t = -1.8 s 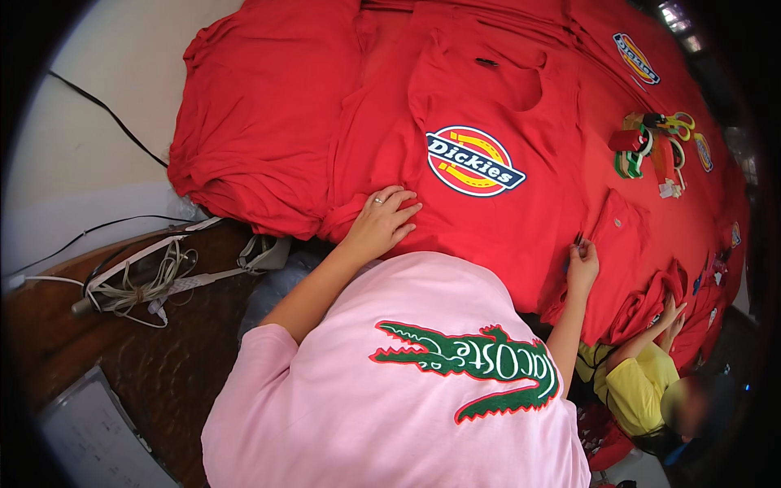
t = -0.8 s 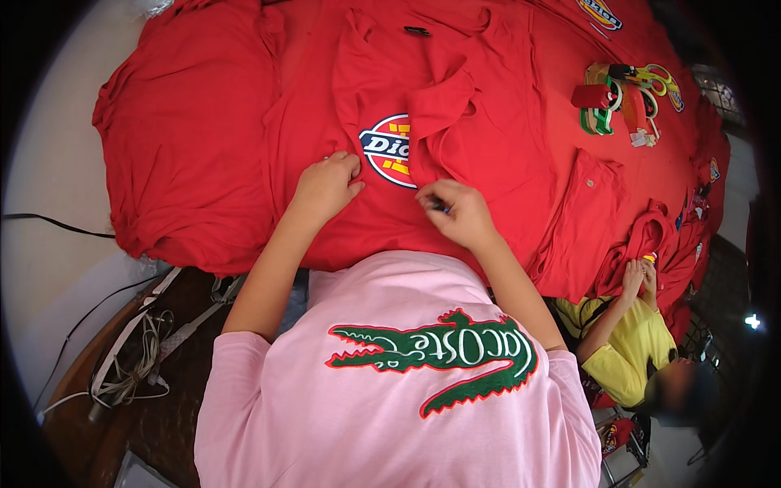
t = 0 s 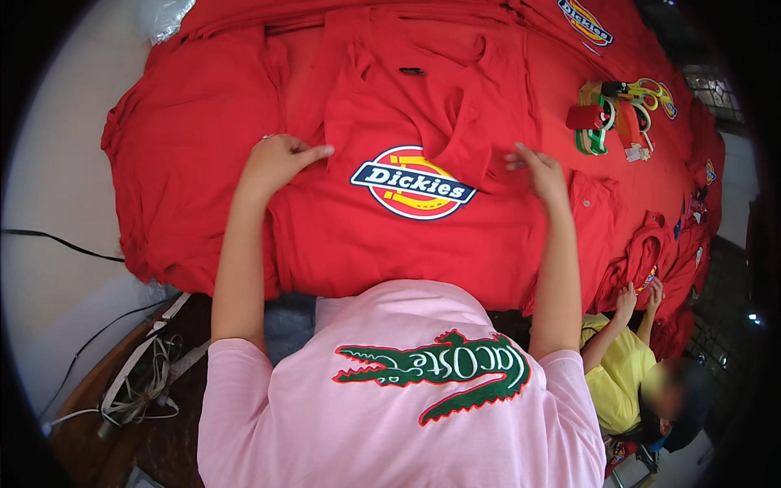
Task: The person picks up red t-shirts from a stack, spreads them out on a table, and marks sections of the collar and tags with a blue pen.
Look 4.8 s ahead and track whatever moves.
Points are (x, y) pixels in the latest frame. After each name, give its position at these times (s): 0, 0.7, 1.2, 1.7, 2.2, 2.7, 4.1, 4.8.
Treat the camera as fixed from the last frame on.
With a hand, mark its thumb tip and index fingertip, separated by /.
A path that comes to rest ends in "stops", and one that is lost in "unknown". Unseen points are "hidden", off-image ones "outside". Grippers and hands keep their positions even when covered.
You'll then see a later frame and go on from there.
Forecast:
red sleeveless Dickies shirt: (410, 185) (423, 161) (410, 163) (412, 156) (426, 163) (423, 231) (415, 244) (416, 256)
blue thread snips: (517, 161) (600, 101) (536, 106) (550, 121) (570, 144) (520, 225) (517, 213) (492, 214)
left hand: (326, 150)/(301, 155) (270, 4)/outside (310, 34)/(316, 37) (302, 26)/(321, 31) (254, 24)/(332, 21) (451, 202)/(452, 187) (451, 216)/(446, 196) (452, 225)/(450, 212)
right hand: (514, 150)/(511, 160) (589, 58)/(599, 67) (535, 69)/(533, 76) (526, 57)/(516, 62) (576, 100)/(556, 88) (496, 222)/(496, 198) (498, 234)/(512, 205) (479, 233)/(493, 222)

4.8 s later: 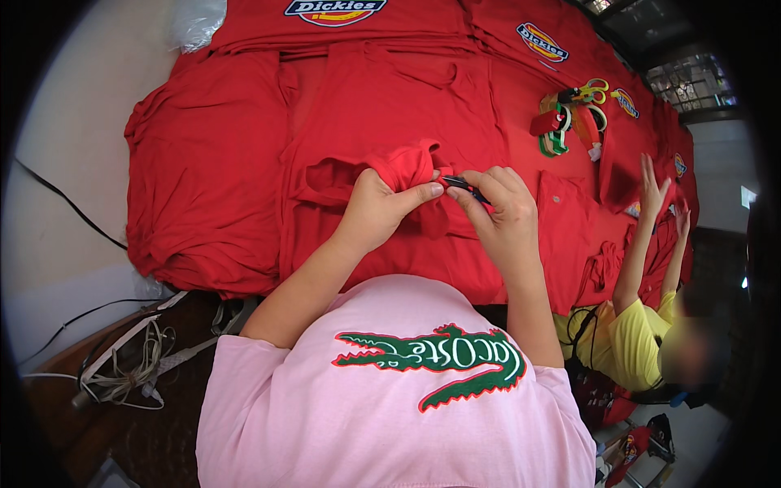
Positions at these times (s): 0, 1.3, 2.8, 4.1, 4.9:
red sleeveless Dickies shirt: (409, 217) (395, 203) (386, 151) (403, 215) (415, 216)
blue thread snips: (469, 188) (526, 226) (526, 226) (524, 220) (487, 227)
left hand: (437, 187)/(434, 180) (403, 158)/(407, 146) (424, 145)/(419, 126) (399, 197)/(421, 202) (446, 198)/(450, 184)
right hand: (458, 192)/(468, 181) (470, 183)/(452, 183) (515, 129)/(444, 80) (511, 220)/(523, 211) (466, 204)/(474, 198)

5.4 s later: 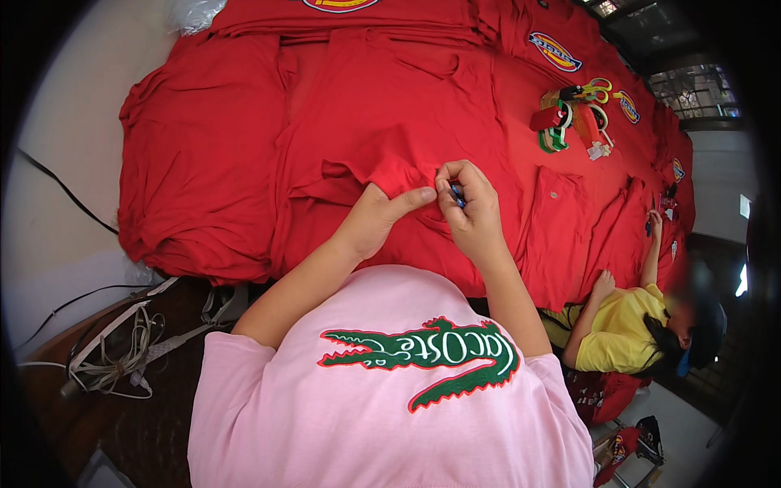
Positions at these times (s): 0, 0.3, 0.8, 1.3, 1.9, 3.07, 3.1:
red sleeveless Dickies shirt: (397, 195) (403, 207) stops
blue thread snips: (456, 195) (476, 180) (465, 195) (472, 194) (467, 192) (456, 188) (456, 188)
left hand: (428, 192)/(435, 175) (429, 183)/(436, 170) (434, 182)/(440, 171) (439, 182)/(439, 168) (434, 173)/(430, 157) stops

